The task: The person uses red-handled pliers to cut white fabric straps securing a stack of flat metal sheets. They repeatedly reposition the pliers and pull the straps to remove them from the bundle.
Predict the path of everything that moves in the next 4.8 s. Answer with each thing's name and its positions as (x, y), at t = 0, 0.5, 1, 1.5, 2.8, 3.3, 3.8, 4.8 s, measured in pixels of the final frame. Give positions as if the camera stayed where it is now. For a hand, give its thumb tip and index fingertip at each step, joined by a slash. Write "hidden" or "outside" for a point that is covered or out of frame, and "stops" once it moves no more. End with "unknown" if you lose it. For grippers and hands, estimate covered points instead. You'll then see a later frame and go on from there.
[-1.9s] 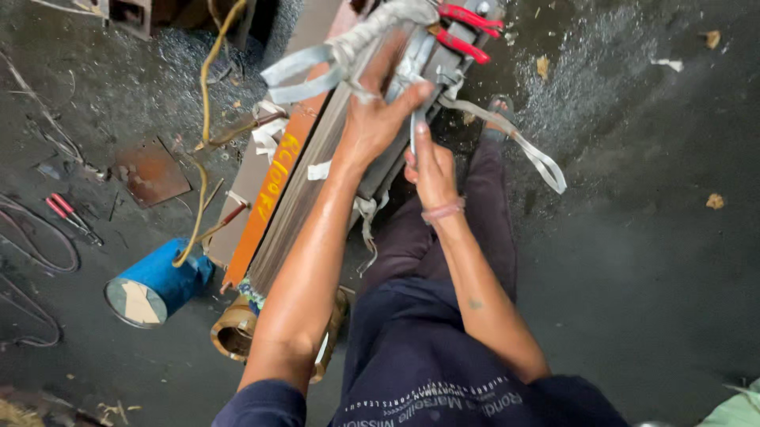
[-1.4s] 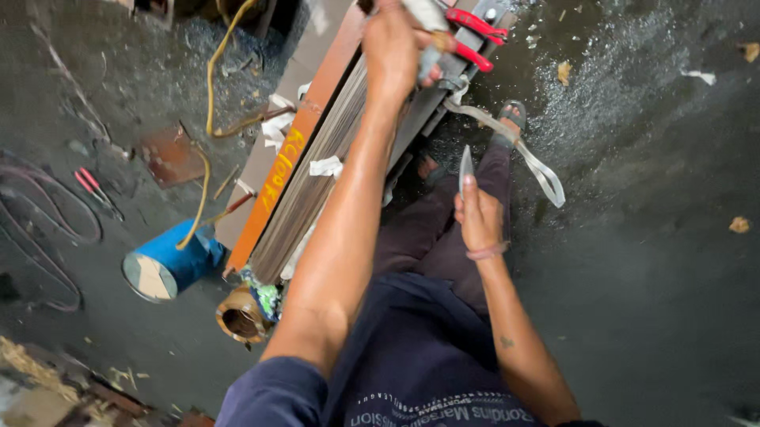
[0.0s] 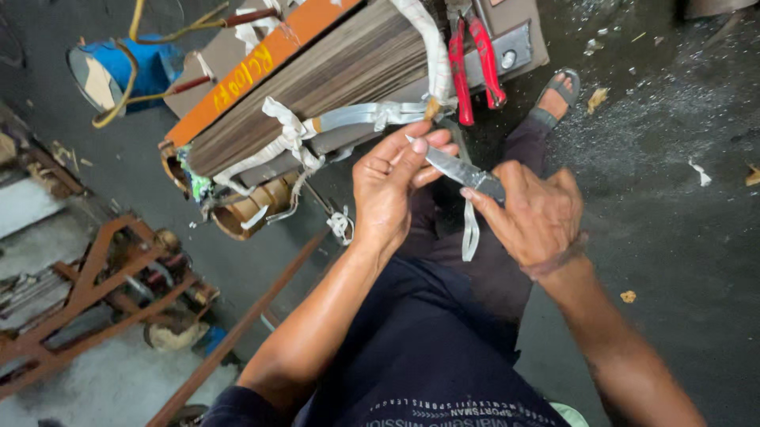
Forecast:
flat steel knife: (468, 176) (461, 167) (511, 136) (532, 151) (537, 176) (535, 159) (598, 141) (358, 158)
cloth-wrapped metal lead strip: (398, 113) (398, 113) (398, 113) (412, 109) (419, 110) (451, 98) (499, 84) (418, 115)
left hand: (420, 142)/(429, 126) (403, 140)/(419, 135) (398, 136)/(376, 118) (442, 138)/(411, 93) (436, 131)/(425, 89) (469, 120)/(446, 69) (485, 114)/(492, 80) (403, 158)/(403, 106)
right hand: (468, 196)/(500, 185) (456, 190)/(491, 172) (510, 159)/(577, 140) (538, 145)/(577, 188) (529, 149)/(545, 206) (546, 147)/(551, 197) (600, 160)/(615, 206) (539, 155)/(540, 163)

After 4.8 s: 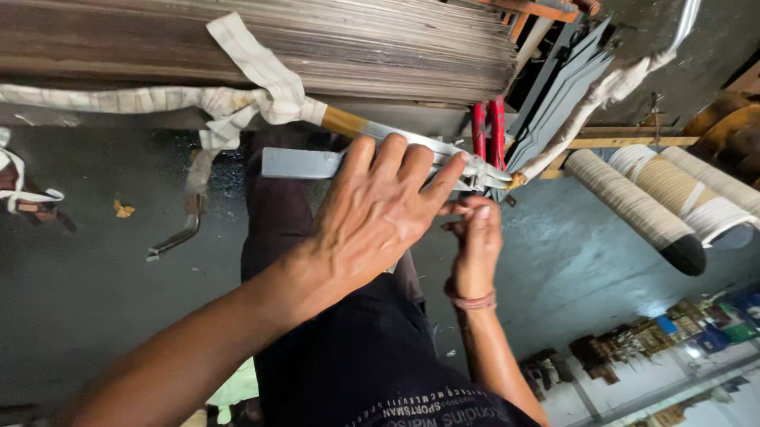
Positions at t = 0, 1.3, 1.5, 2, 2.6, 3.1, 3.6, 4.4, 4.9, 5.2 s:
flat steel knife: (332, 165) (337, 155) (343, 158) (383, 165) (351, 156) (324, 150) (323, 185) (312, 181) (304, 178) (303, 206)
left hand: (424, 197)/(451, 149) (430, 182)/(428, 161) (414, 181)/(392, 172) (449, 199)/(431, 162) (414, 192)/(412, 204) (431, 190)/(433, 187) (422, 199)/(424, 194) (437, 180)/(433, 161) (446, 181)/(450, 173) (427, 173)/(423, 174)
right hand: (486, 210)/(463, 207) (616, 121)/(565, 124) (616, 121)/(565, 134) (610, 125)/(567, 139) (588, 115)/(546, 126) (570, 115)/(529, 127) (576, 112)/(529, 132) (588, 99)/(553, 96) (601, 99)/(553, 104) (589, 109)/(547, 98)

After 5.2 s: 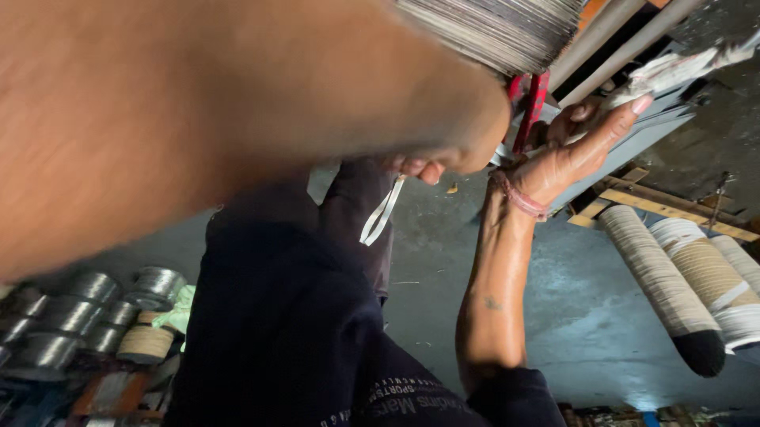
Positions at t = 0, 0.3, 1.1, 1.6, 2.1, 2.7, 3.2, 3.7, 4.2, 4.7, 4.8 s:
flat steel knife: (307, 124) (300, 145) (388, 164) (413, 147) (383, 136) (291, 70) (298, 75) (300, 131) outside hidden hidden
cloth-wrapped metal lead strip: (503, 154) (479, 137) (541, 169) (533, 172) (511, 175) (502, 173) (505, 171) (500, 171) (506, 170) (497, 163) (500, 164)
left hand: (445, 136)/(442, 138) (425, 160)/(425, 154) (381, 165)/(402, 149) (396, 184)/(450, 133) (412, 161)/(461, 132) (410, 138)/(454, 105) (422, 129)/(423, 101) (401, 186)/(388, 162) (452, 127)/(447, 137) (441, 148)/(447, 137) (443, 159)/(449, 148)
right hand: (643, 114)/(601, 97) (638, 116)/(598, 96) (727, 138)/(719, 122) (716, 144)/(662, 141) (695, 153)/(637, 148) (683, 147)/(623, 151) (686, 144)/(623, 149) (662, 150)/(627, 133) (657, 127)/(597, 131) (647, 123)/(581, 136) (644, 126)/(580, 138)

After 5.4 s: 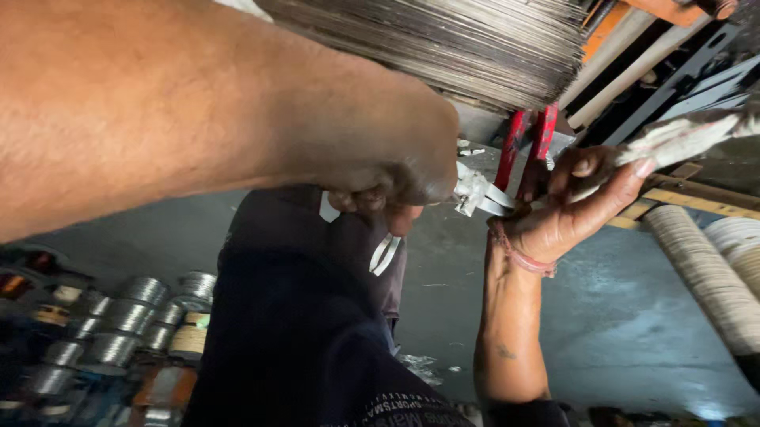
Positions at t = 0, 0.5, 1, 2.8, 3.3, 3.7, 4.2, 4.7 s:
red-handled pliers: (531, 136) (531, 136) (531, 136) (543, 112) (594, 123) (504, 290) (480, 279) (481, 294)
cloth-wrapped metal lead strip: (473, 190) (474, 183) (492, 185) (468, 189) stops
left hand: (433, 171)/(428, 139) (397, 221)/(395, 208) (413, 199)/(411, 203) unknown
right hand: (653, 169)/(587, 175) (646, 160)/(591, 155) (682, 153)/(659, 127) (552, 110)/(561, 96) (603, 162)/(619, 154) (486, 309)/(514, 310) (456, 317)/(475, 285) (454, 335)/(486, 302)

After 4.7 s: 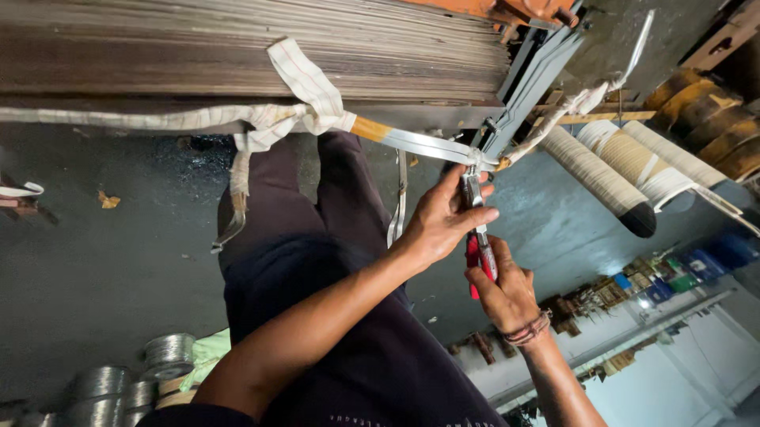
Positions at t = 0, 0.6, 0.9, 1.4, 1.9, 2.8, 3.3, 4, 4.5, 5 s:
red-handled pliers: (477, 234) (478, 242) (456, 245) (432, 233) (446, 234) (412, 200) (434, 191) (456, 223) (458, 237) (454, 204)
left hand: (491, 213)/(479, 165) (460, 150)/(480, 154) (459, 153)/(477, 157) (455, 155)/(468, 154) (459, 157)/(473, 151) (442, 197)/(450, 155) (456, 194)/(450, 145) (485, 190)/(472, 172) (477, 205)/(468, 166) (462, 193)/(456, 150)
right hand: (471, 269)/(481, 238) (459, 269)/(456, 271) (427, 270)/(433, 284) (399, 248)/(408, 254) (427, 254)/(427, 251) (375, 204)/(376, 200) (407, 219)/(401, 210) (453, 238)/(435, 222) (449, 254)/(436, 229) (436, 226)/(440, 210)

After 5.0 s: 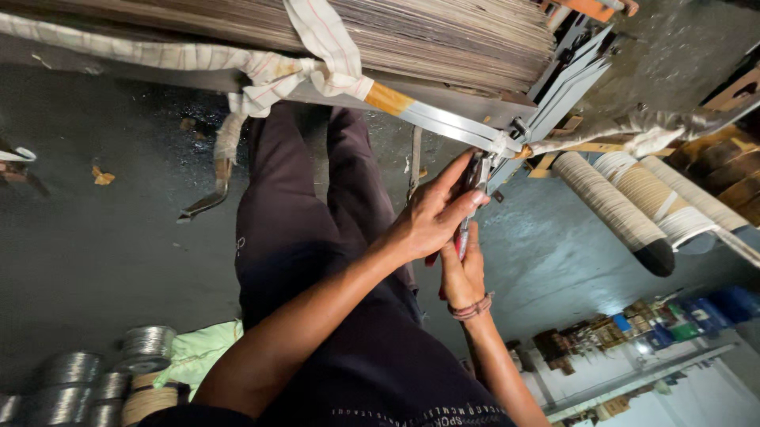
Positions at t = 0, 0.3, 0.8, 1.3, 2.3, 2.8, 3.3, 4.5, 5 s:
red-handled pliers: (468, 210) (436, 222) (369, 205) (343, 130) (379, 164) (359, 166) (349, 197) (455, 251) (457, 249)
cloth-wrapped metal lead strip: (501, 144) (516, 149) (419, 123) (432, 129) (453, 119) (453, 132) (482, 139) (484, 148) (484, 148)
left hand: (480, 196)/(477, 149) (521, 155)/(512, 119) (520, 151)/(473, 140) (494, 116)/(448, 129) (486, 95)/(459, 94) (476, 116)/(450, 118) (497, 108)/(490, 102) (476, 218)/(472, 186) (471, 217)/(463, 175)
right hand: (445, 232)/(451, 217) (423, 219)/(426, 205) (347, 203)/(359, 207) (323, 122)/(351, 127) (353, 175)/(356, 169) (315, 161)/(326, 169) (349, 188)/(344, 170) (450, 262)/(431, 235) (453, 262)/(433, 235)

